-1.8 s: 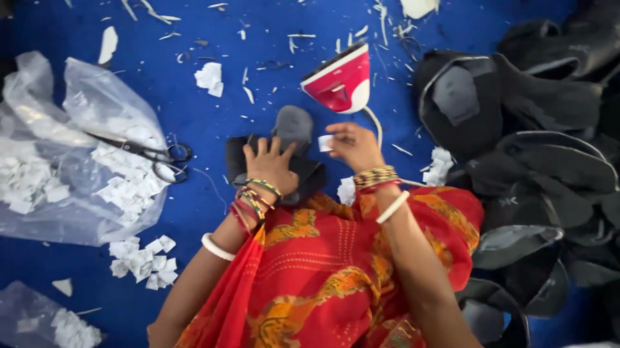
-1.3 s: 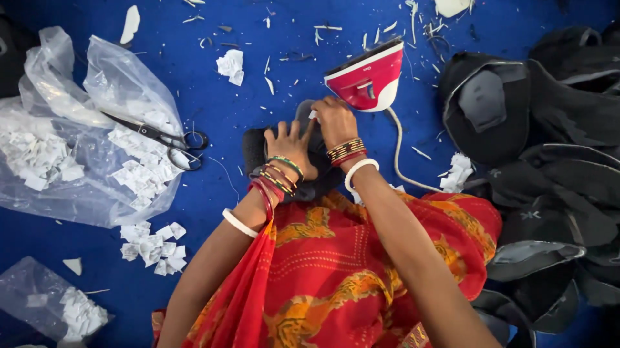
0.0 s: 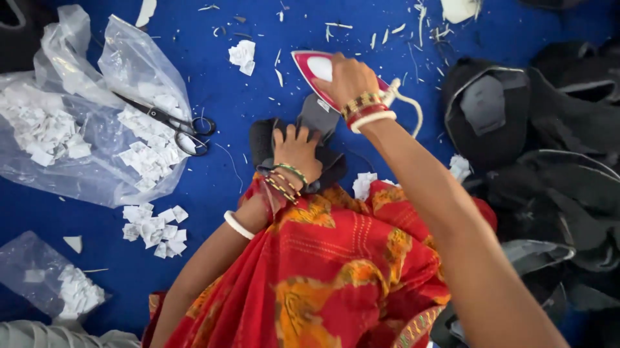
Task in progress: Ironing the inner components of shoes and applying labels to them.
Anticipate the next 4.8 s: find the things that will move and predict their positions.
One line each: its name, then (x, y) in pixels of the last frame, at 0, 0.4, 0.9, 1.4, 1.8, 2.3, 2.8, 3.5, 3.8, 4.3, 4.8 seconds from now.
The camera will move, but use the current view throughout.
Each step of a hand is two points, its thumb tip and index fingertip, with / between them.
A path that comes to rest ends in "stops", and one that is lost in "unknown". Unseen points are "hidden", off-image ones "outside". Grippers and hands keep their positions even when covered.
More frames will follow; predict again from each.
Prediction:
pink and white iron: (337, 79) (332, 98) (335, 115) (385, 44) (413, 85) stops
black shoe upper with grey tongue: (300, 147) (302, 153) (298, 155) (303, 152) (313, 177) (516, 248) hidden hidden hidden hidden hidden
black shoe upper with grey tongue: (486, 111) (486, 111) (486, 111) (486, 111) (486, 111) (486, 111) (491, 107) (539, 40) (331, 115) (280, 195) (296, 140)
small white label: (324, 104) (324, 104) (324, 104) (324, 104) (329, 137) hidden hidden hidden hidden hidden hidden
left hand: (316, 166)/(318, 134) (315, 169)/(318, 143) (313, 169)/(316, 145) (321, 173)/(317, 142) (314, 168)/(320, 152) (349, 189)/(367, 148) (325, 164)/(339, 139) (315, 150)/(329, 116) (273, 110)/(284, 122) (301, 159)/(292, 102) (309, 166)/(315, 142)
right hand: (315, 83)/(338, 69) (311, 100)/(332, 86) (314, 115)/(336, 99) (403, 48)/(392, 43) (432, 124)/(426, 119) (494, 175)/(486, 166) (473, 110)/(480, 105) (487, 136)/(499, 110) (360, 226)/(338, 205) (302, 182)/(274, 175) (377, 171)/(372, 166)

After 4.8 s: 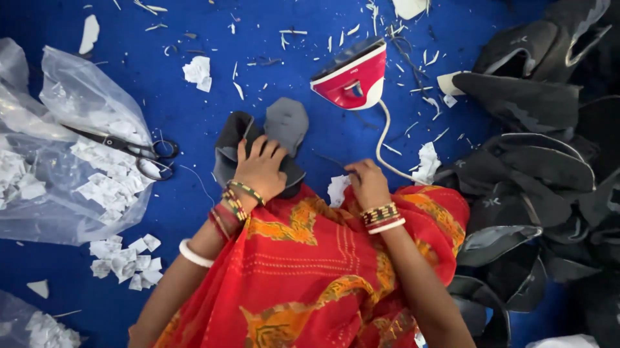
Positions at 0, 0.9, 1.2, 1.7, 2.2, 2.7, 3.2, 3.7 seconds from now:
pink and white iron: (354, 78) (354, 78) (354, 78) (335, 70) (308, 97) (295, 108) (306, 120) (305, 118)
left hand: (280, 174)/(284, 149) (284, 169)/(284, 128) (290, 167)/(284, 123) (288, 165)/(284, 123) (287, 164)/(284, 137) (289, 172)/(281, 149) (291, 187)/(235, 127) (291, 191)/(236, 128)
right hand: (350, 171)/(344, 166) (291, 117)/(285, 116) (294, 116)/(293, 111) (339, 87)/(350, 73) (287, 101)/(306, 86) (276, 113)/(298, 100) (286, 121)/(303, 105) (281, 119)/(303, 103)

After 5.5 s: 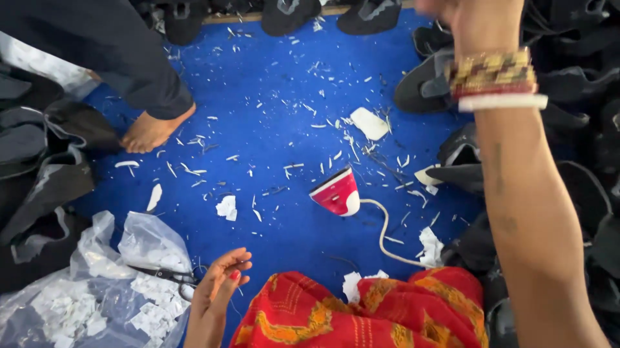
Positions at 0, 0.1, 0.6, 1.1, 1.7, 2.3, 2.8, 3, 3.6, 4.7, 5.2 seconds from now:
pink and white iron: (337, 193) (337, 193) (337, 193) (337, 193) (337, 193) (337, 193) (337, 193) (337, 193) (337, 193) (324, 178) (298, 205)
black shoe upper with grey tongue: (460, 177) (460, 177) (492, 176) (483, 145) (268, 253) (290, 257) (295, 251) (293, 251) (286, 260) (284, 264) (283, 258)
small white label: hidden hidden hidden hidden hidden hidden hidden hidden (299, 230) (290, 223) (289, 220)
left hand: (235, 270)/(242, 251) (235, 270)/(242, 252) (247, 270)/(255, 254) (274, 283)/(282, 250) (221, 260)/(257, 250) (282, 276)/(289, 246) (295, 268)/(296, 248) (294, 266)/(295, 248) (293, 262)/(295, 238) (300, 260)/(294, 223) (297, 257)/(293, 221)

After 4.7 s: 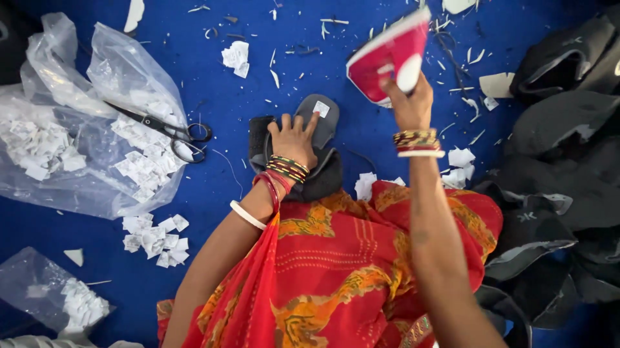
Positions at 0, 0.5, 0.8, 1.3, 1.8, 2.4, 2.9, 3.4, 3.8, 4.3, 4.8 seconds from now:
pink and white iron: (389, 61) (342, 89) (335, 81) (331, 99) (324, 108) (335, 97) (398, 78) (403, 72) stops
black shoe upper with grey tongue: (298, 155) (298, 148) (297, 153) (303, 159) (300, 163) (302, 163) (305, 152) (321, 160) (456, 97) hidden hidden
black shoe upper with grey tongue: (567, 58) (567, 58) (567, 58) (567, 58) (567, 58) (567, 58) (567, 58) (567, 58) (567, 58) (610, 49) (489, 92)
small white label: (321, 109) (322, 106) (327, 114) (327, 114) (327, 114) (327, 114) (327, 114) (350, 129) hidden hidden hidden
left hand: (312, 155)/(316, 110) (310, 151)/(317, 108) (309, 155)/(311, 138) (324, 165)/(311, 145) (322, 188)/(278, 118) (323, 192)/(282, 120) (326, 184)/(287, 108) (298, 157)/(304, 124) (227, 123)/(240, 99) (226, 125)/(239, 109) (267, 131)/(278, 110)
right hand: (388, 77)/(401, 69) (320, 90)/(344, 84) (306, 80)/(330, 77) (305, 91)/(328, 88) (302, 105)/(325, 101) (313, 85)/(338, 81) (433, 87)/(418, 73) (340, 196)/(345, 166) (414, 61)/(432, 52) (542, 53)/(580, 65) unknown

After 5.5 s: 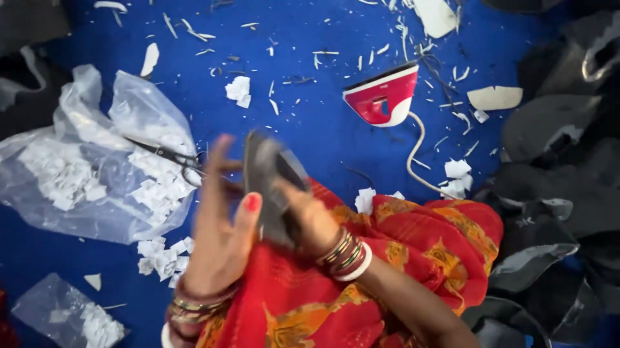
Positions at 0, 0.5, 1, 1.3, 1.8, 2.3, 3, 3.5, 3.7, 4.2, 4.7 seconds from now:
pink and white iron: (384, 97) (384, 97) (384, 97) (384, 97) (384, 97) (384, 97) (384, 97) (355, 81) (339, 104) (333, 98) (318, 105)
black shoe upper with grey tongue: (274, 189) (307, 164) (305, 157) (303, 156) (302, 158) (300, 160) stops
small white label: hidden hidden hidden hidden hidden (341, 154) (321, 127) stops
left hand: (254, 188)/(229, 140) (319, 177)/(322, 154) (322, 179)/(319, 157) (322, 178)/(319, 156) (322, 179)/(318, 157) (325, 183)/(318, 152) (331, 178)/(319, 129) (332, 176)/(318, 127) (331, 176)/(318, 126) (325, 177)/(318, 152) (322, 189)/(283, 130)
right hand: (284, 195)/(262, 180) (354, 156)/(338, 137) (383, 216)/(388, 213) (377, 205)/(377, 195) (388, 196)/(391, 189) (344, 151)/(340, 139) (342, 139)/(340, 133) (361, 86)/(373, 79) (321, 113)/(347, 95) (314, 101)/(335, 86) (302, 105)/(323, 94)

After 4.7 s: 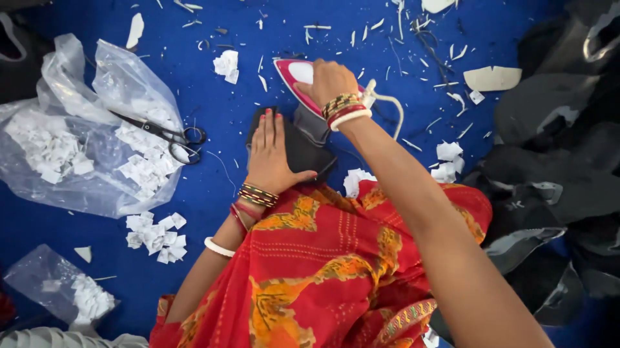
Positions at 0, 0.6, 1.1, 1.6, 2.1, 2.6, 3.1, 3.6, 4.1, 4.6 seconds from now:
pink and white iron: (315, 87) (322, 99) (324, 82) (382, 77) (383, 86) stops
black shoe upper with grey tongue: (542, 109) (542, 109) (542, 109) (542, 109) (542, 109) (542, 109) (566, 141) (596, 165) (293, 146) (270, 190)
small white label: (319, 107) (319, 107) (319, 107) (319, 107) (334, 131) hidden hidden hidden hidden hidden
left hand: (318, 175)/(278, 114) (317, 175)/(273, 114) (316, 177)/(276, 114) (313, 167)/(276, 112) (276, 136)/(264, 103) (218, 136)/(221, 110) (229, 147)/(239, 127) (286, 174)/(294, 138) (264, 151)/(271, 143) (276, 164)/(279, 133)
right hand: (299, 87)/(321, 76) (304, 96)/(325, 82) (304, 79)/(329, 67) (420, 80)/(404, 73) (321, 172)/(331, 152) outside (497, 141)/(528, 111) outside (312, 182)/(334, 138) (277, 166)/(260, 152)

